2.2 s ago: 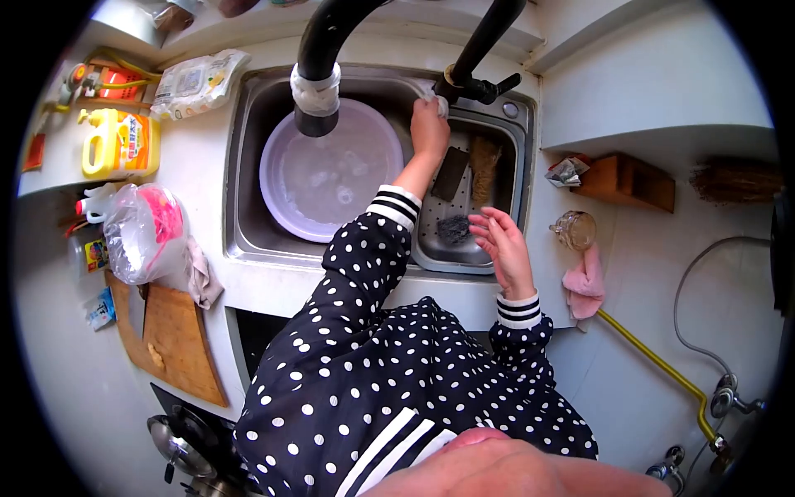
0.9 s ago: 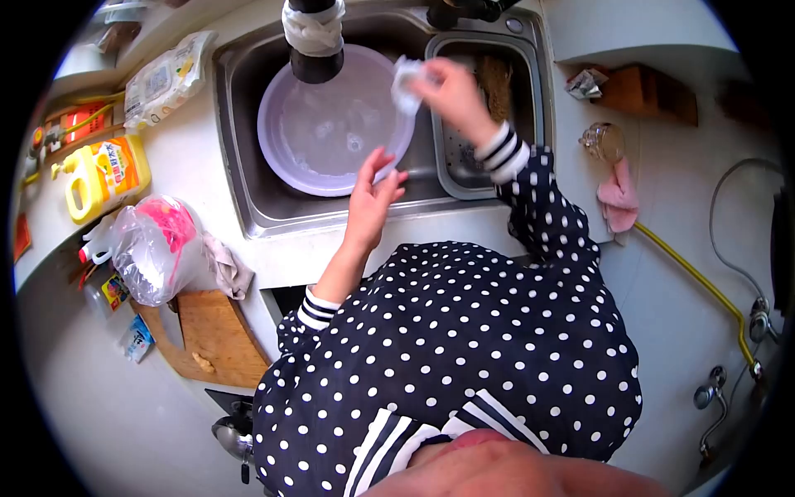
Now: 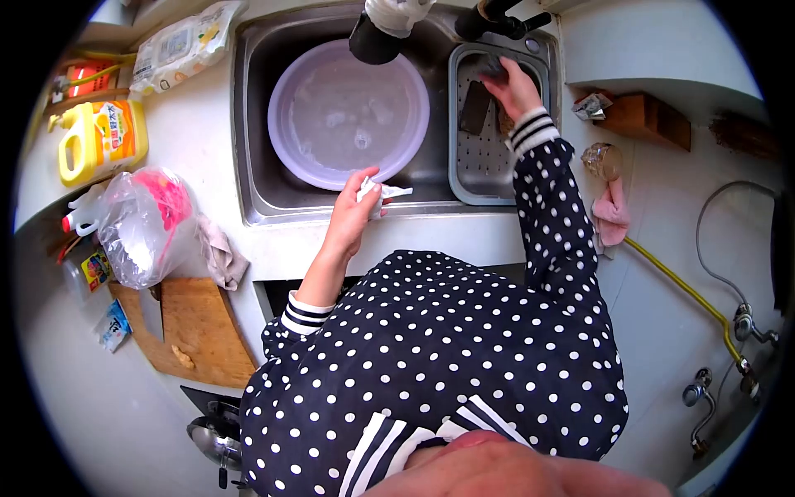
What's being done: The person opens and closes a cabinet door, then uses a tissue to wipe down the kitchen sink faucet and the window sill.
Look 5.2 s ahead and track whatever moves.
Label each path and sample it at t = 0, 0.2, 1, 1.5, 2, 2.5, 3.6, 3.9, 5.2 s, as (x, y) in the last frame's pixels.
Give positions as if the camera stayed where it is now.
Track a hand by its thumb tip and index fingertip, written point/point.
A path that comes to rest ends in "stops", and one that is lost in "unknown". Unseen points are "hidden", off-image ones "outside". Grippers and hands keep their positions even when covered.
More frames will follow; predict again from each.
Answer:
white tissue: (379, 193) (373, 194) (375, 187) (381, 185) (399, 180) (411, 183) (383, 189) (376, 187) (404, 169)
steel wool scrubber: (489, 67) (469, 38) (460, 24) (472, 30) (495, 30) (475, 36) (477, 24) (461, 26) (506, 29)
left hand: (379, 185)/(379, 170) (373, 185)/(374, 170) (377, 181)/(378, 166) (385, 180)/(384, 164) (403, 176)/(404, 161) (417, 180)/(415, 162) (389, 185)/(391, 174) (383, 182)/(386, 171) (403, 162)/(408, 156)
right hand: (504, 59)/(490, 61) (484, 30)/(472, 32) (476, 32)/(469, 30) (489, 28)/(479, 33) (504, 27)/(496, 40) (481, 33)/(471, 38) (474, 45)/(479, 27) (463, 43)/(461, 29) (492, 42)/(500, 39)

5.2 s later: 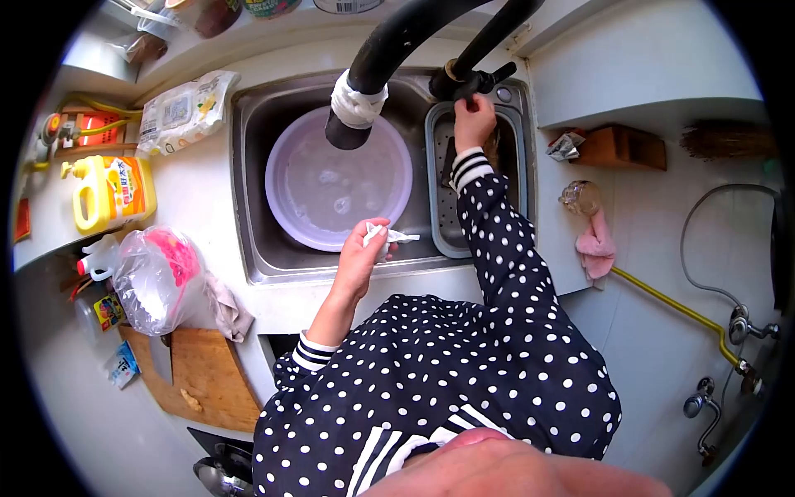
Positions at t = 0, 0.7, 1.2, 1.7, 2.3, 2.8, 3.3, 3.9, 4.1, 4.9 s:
white tissue: (385, 235) (391, 235) (395, 235) (394, 234) (443, 189) (487, 94) (474, 106) (490, 82) (475, 84) (457, 51)
steel wool scrubber: (473, 86) (491, 87) (471, 105) (488, 99) (462, 215) stops
right hand: (462, 100)/(469, 95) (483, 99)/(489, 88) (472, 111)/(476, 102) (478, 112)/(486, 102) (445, 196)/(444, 187) (484, 101)/(489, 97) (471, 113)/(477, 108) (480, 95)/(482, 85) (458, 99)/(459, 95) (468, 79)/(464, 72)

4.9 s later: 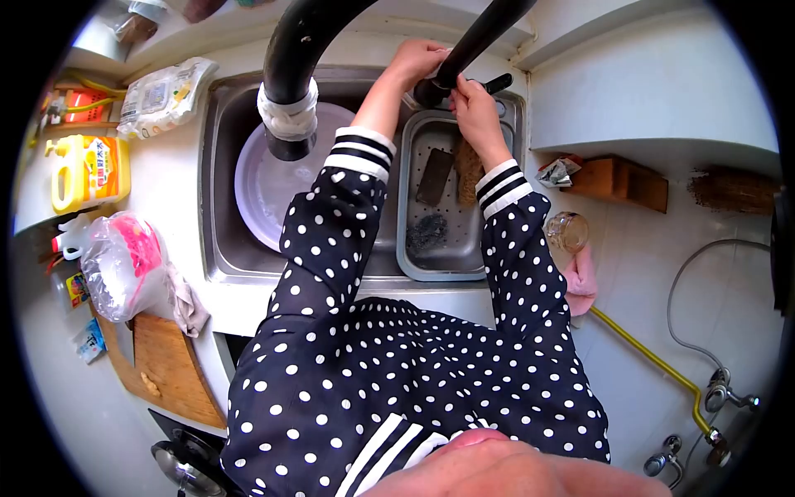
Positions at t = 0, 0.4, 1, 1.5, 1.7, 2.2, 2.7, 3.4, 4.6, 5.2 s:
white tissue: (447, 55) (435, 99) (500, 91) (519, 7) (458, 47) outside outside outside (482, 68) (435, 27)
left hand: (449, 53)/(449, 56) (442, 109)/(435, 101) (419, 109)/(421, 98) (384, 199)/(368, 181) (337, 96)/(246, 45) (320, 87)/(285, 58) (326, 95)/(288, 61) (327, 95)/(291, 58) (331, 125)/(266, 50) (319, 129)/(292, 76)
right hand: (454, 87)/(451, 78) (457, 85)/(454, 86) (516, 89)/(508, 86) outside (439, 36)/(459, 35) unknown

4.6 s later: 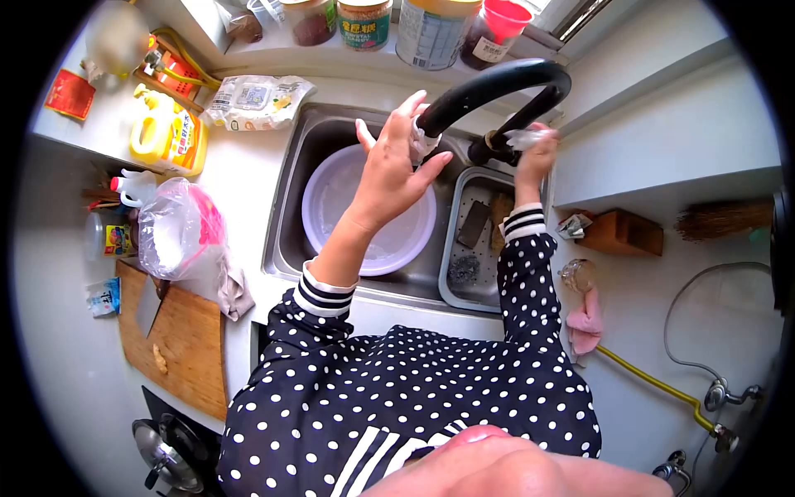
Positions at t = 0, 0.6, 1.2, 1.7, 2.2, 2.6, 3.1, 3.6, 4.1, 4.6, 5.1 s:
white tissue: (525, 138) (506, 108) (464, 53) (474, 50) (542, 109) (510, 125) (567, 91) (555, 74) (534, 68) (524, 59) (543, 69)
left hand: (450, 155)/(422, 98) (434, 157)/(423, 119) (452, 144)/(439, 112) (439, 149)/(443, 124) (445, 135)/(435, 120) (451, 139)/(440, 117) (495, 218)/(490, 184) (468, 226)/(477, 215) (474, 239)/(483, 232) (471, 247)/(477, 241) (463, 241)/(469, 235)
right hand: (551, 133)/(535, 126) (391, 104)/(423, 100) (400, 124)/(415, 100) (413, 108)/(429, 106) (547, 99)/(528, 96) (529, 124)/(522, 119) (570, 87)/(579, 87) (529, 83)/(531, 75) (530, 84)/(525, 68) (513, 70)/(512, 63) (530, 77)/(530, 77)

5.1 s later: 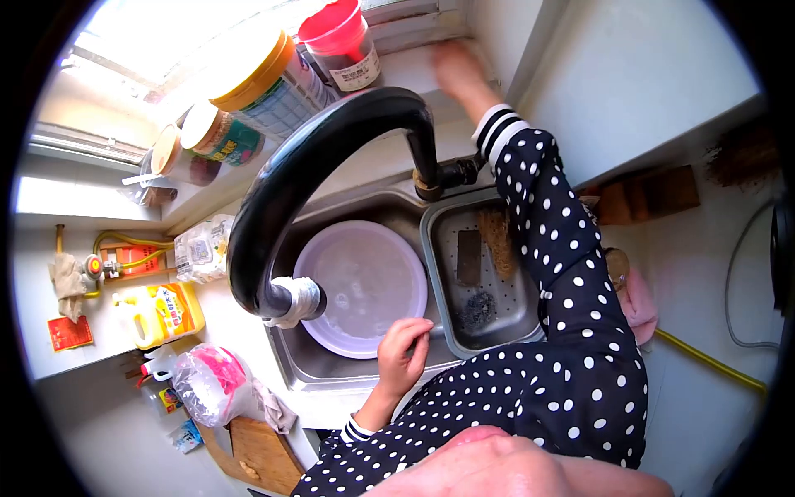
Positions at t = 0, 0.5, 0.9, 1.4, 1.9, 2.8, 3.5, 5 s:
white tissue: (438, 42) (466, 39) (463, 35) (417, 58) hidden hidden (459, 45) (485, 144)
labelled jar with red funnel on top: (342, 47) (342, 47) (342, 47) (342, 47) (342, 47) (342, 47) (342, 48) (388, 299)
left hand: (427, 331)/(428, 325) (428, 333)/(430, 325) (429, 323)/(432, 315) (369, 170)/(359, 152) (350, 214)/(352, 232) (382, 263)/(377, 258) (389, 73)/(317, 71) (426, 301)/(393, 275)
right hand: (432, 60)/(434, 60) (448, 56)/(457, 42) (440, 51)/(448, 43) (421, 86)/(413, 74) (439, 92)/(423, 77) (435, 83)/(433, 57) (448, 70)/(443, 53) (493, 133)/(487, 121)

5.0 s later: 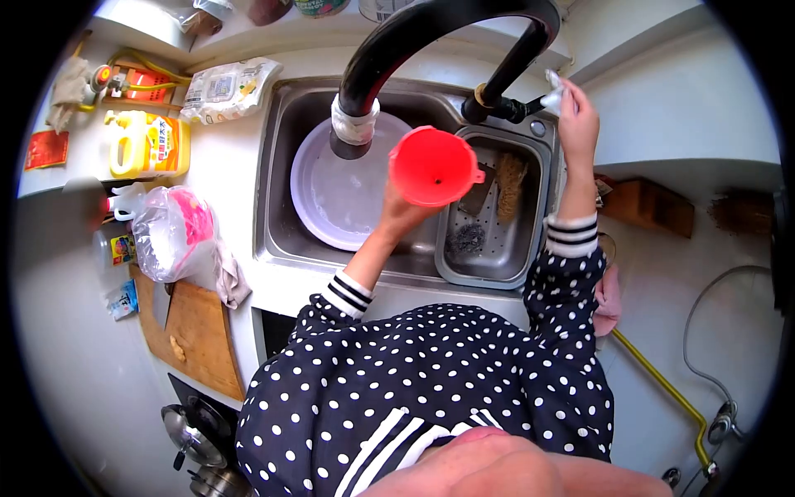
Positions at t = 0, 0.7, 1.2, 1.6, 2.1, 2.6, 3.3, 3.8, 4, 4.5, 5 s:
white tissue: (554, 94) (470, 209) (557, 41) outside (504, 8) (469, 12) (482, 15) outside (566, 14) (561, 27) outside
labelled jar with red funnel on top: (434, 169) (209, 200) (198, 163) (215, 142) stops
left hand: (455, 193)/(437, 155) (247, 199)/(220, 195) (226, 166)/(187, 170) (296, 202)/(270, 186) (457, 114)/(453, 92) (467, 182)/(468, 162) (474, 212)/(477, 197) (457, 221)/(459, 206) (449, 220)/(451, 207) (441, 215)/(443, 203) (437, 220)/(440, 209)
right hand: (566, 89)/(563, 80) (481, 206)/(476, 196) (566, 41)/(566, 36) (489, 10)/(488, 2) (502, 23)/(495, 9) (476, 10)/outside (497, 11)/(494, 1) (516, 7)/outside (552, 21)/(555, 18) (526, 20)/(532, 17) outside

